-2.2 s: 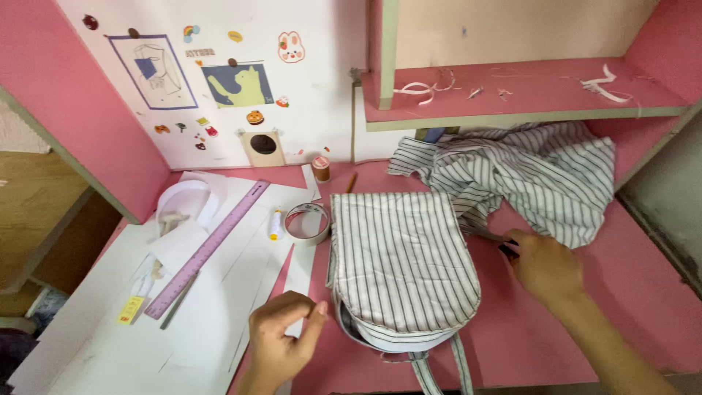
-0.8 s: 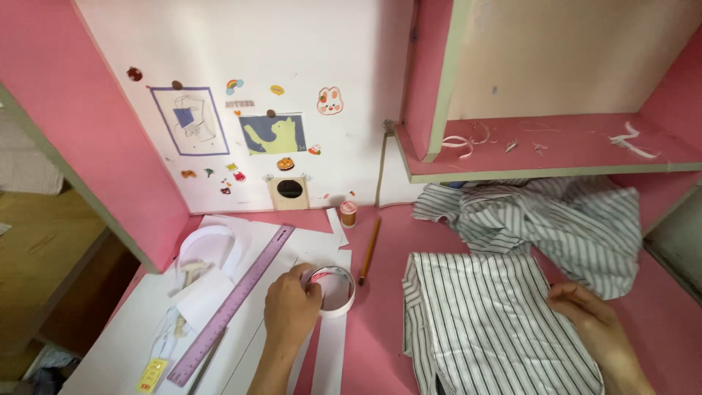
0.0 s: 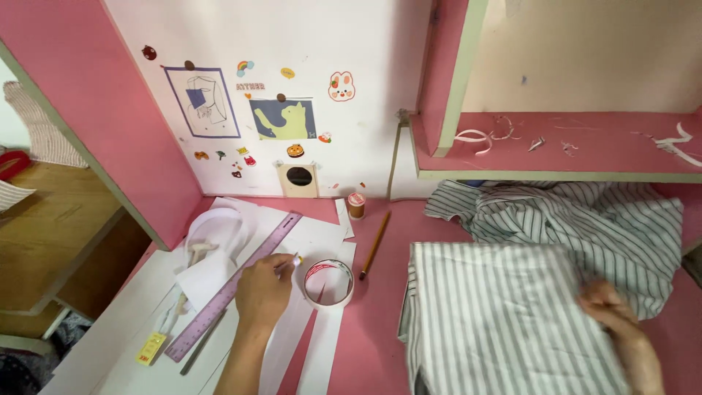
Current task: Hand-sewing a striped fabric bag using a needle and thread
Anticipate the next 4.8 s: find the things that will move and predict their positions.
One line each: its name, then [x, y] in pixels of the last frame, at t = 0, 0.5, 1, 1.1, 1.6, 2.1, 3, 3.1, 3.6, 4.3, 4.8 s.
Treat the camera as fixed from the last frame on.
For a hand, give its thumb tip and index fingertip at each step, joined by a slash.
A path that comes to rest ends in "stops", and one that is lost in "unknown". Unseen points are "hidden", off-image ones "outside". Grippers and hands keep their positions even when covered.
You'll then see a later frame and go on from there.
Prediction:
striped fabric bag: [502, 324] [589, 325] [655, 327] [667, 327] [660, 330] [644, 335] [470, 278] [480, 279] [475, 283] stops
roll of white tape: [327, 284] [327, 284] [327, 284] [332, 285] [266, 239] [266, 252] [261, 259] stops
white thread spool with yellow ends: [288, 264] [292, 264] [291, 271] [291, 272] [290, 278] [290, 278] [290, 278] [290, 278] [290, 278] [290, 278] [296, 274]
sewing needle: [321, 292] [321, 292] [321, 292] [321, 292] hidden hidden hidden hidden [362, 282] [362, 305] [356, 322]
left hand: [286, 267]/[297, 264] [295, 264]/[293, 253] [350, 308]/[339, 254] [348, 324]/[339, 256] [296, 250]/[259, 225] [295, 260]/[256, 237] [333, 293]/[340, 289] [328, 296]/[341, 290] [345, 294]/[355, 301] [353, 317]/[348, 324] [294, 282]/[288, 270]

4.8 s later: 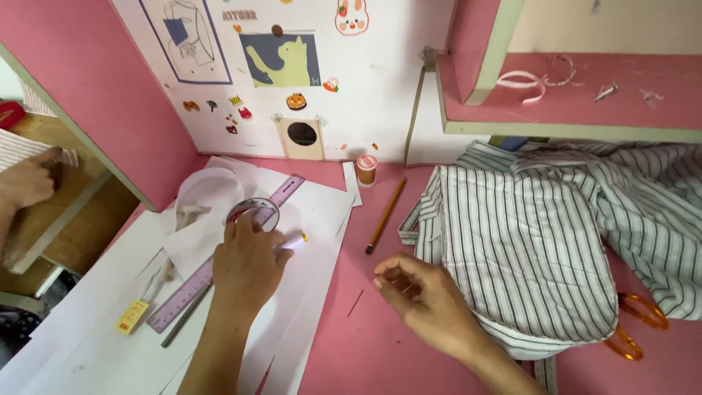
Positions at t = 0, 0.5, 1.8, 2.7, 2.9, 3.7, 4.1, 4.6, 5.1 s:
white thread spool with yellow ends: [292, 242] [384, 265] [381, 284] [361, 285] [360, 285] [368, 322] [368, 322] [368, 322] [372, 314]
left hand: [288, 252]/[283, 237] [376, 276]/[374, 262] [359, 265]/[361, 269] [347, 257]/[348, 263] [346, 257]/[348, 262] [350, 262]/[354, 269] [357, 268]/[360, 275] [374, 278]/[372, 286] [365, 269]/[365, 270]
right hand: [377, 284]/[375, 282] [383, 277]/[373, 259] [377, 277]/[376, 257] [367, 290]/[358, 275] [368, 292]/[358, 285] [540, 58]/[533, 80] [573, 103]/[594, 18] [390, 287]/[386, 280] [381, 331]/[385, 315]

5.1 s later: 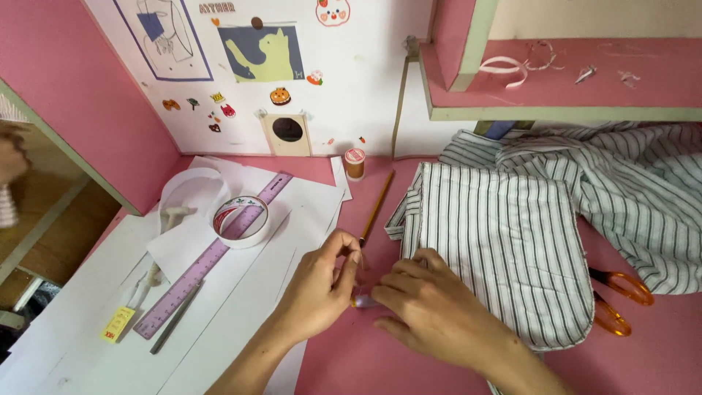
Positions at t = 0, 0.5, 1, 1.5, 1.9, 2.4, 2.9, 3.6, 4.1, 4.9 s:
white thread spool with yellow ends: [366, 301] [382, 323] [402, 313] stops
sewing needle: [348, 297] [348, 297] hidden hidden hidden [360, 260] [383, 269] stops
left hand: [357, 258]/[357, 259] [352, 254]/[353, 258] [370, 276]/[370, 277] [359, 272]/[361, 267] [340, 297]/[343, 298] [361, 278]/[356, 281] [382, 277]/[382, 270] stops
right hand: [377, 320]/[380, 303] [403, 309]/[381, 325] [385, 290]/[376, 259] [385, 279]/[377, 278] [387, 276]/[381, 275] [393, 266]/[386, 264] [391, 271]/[382, 271] [392, 270]/[383, 270] stops

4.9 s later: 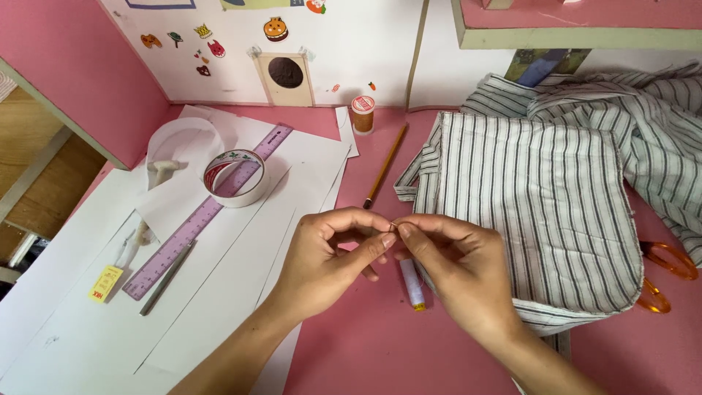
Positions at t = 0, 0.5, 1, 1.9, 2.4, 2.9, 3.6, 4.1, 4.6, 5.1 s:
sewing needle: [392, 228] [393, 229] [394, 229] [395, 230] [394, 230] [394, 231] [393, 231] [404, 234] [404, 239] [363, 208]
left hand: [389, 238]/[393, 231] [390, 240]/[394, 233] [389, 239]/[393, 232] [389, 240]/[394, 233] [390, 241]/[394, 234] [390, 239]/[394, 233] [388, 240]/[393, 233] [396, 245]/[403, 241] [391, 245]/[397, 246] [357, 211]/[362, 213]
right hand: [405, 229]/[395, 226] [403, 233]/[395, 229] [402, 235]/[397, 227] [406, 238]/[400, 229] [403, 237]/[400, 228] [403, 236]/[399, 225] [403, 235]/[397, 227] [414, 224]/[405, 230] [438, 205]/[434, 210] [376, 256]/[381, 229]

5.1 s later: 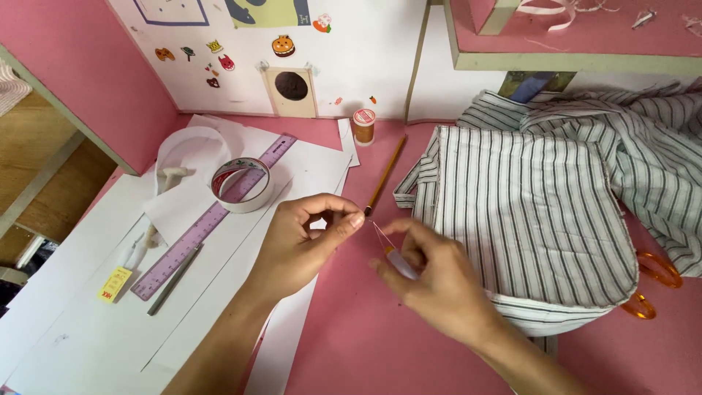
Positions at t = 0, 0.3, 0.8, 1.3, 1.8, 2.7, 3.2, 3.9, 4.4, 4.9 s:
white thread spool with yellow ends: [400, 263] hidden hidden hidden hidden [404, 248] [390, 365] stops
orange-handled scissors: [645, 282] [645, 282] [645, 282] [645, 282] [645, 282] [645, 282] [645, 282] [652, 280] [643, 280] outside
sewing needle: [364, 215] [352, 210] [289, 177] [234, 156] [175, 148] [93, 168] [106, 169] [76, 171] outside [32, 173]
left hand: [359, 218]/[364, 220] [348, 211]/[352, 215] [301, 184]/[305, 191] [234, 154]/[240, 162] [171, 143]/[180, 147] [92, 160]/[97, 166] [112, 165]/[117, 178] [82, 170]/[83, 180] [11, 193]/outside [46, 176]/[35, 178]
right hand: [376, 261]/[381, 236] [378, 262]/[398, 273] [393, 257]/[402, 271] [405, 292]/[396, 297] [410, 296]/[392, 293] [404, 289]/[390, 288] [449, 268]/[443, 221] [636, 318]/[626, 293] [647, 301]/[632, 270] outside/[598, 364]

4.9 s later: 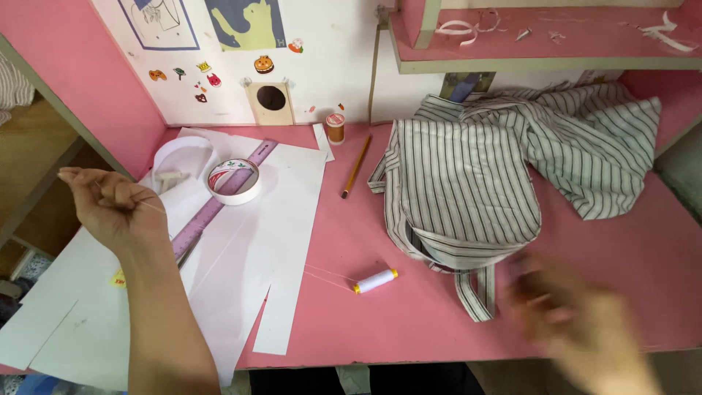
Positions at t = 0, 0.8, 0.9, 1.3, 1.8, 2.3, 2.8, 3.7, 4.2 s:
white thread spool with yellow ends: [375, 281] [375, 281] [375, 281] [375, 281] [375, 281] [375, 281] [354, 274] [345, 143] [345, 143]
orange-handled scissors: [532, 294] [431, 310] [423, 310] [409, 294] [415, 279] [337, 203] stops
sewing needle: [63, 172] [52, 191] [50, 190] [45, 194] [50, 199] [56, 188] [65, 182] [75, 179] [82, 173]
left hand: [74, 175]/[65, 176] [67, 190]/[53, 192] [65, 190]/[53, 192] [61, 195]/[48, 197] [65, 197]/[53, 199] [66, 187]/[58, 189] [70, 182]/[68, 185] [80, 183]/[77, 174] [88, 174]/[84, 173]
right hand: [531, 296]/[518, 266] [456, 308]/[418, 326] [447, 306]/[416, 324] [422, 287]/[403, 310] [403, 287]/[402, 281] [361, 219]/[348, 222] [380, 260]/[374, 281] [324, 244]/[329, 238] [331, 273]/[339, 281]

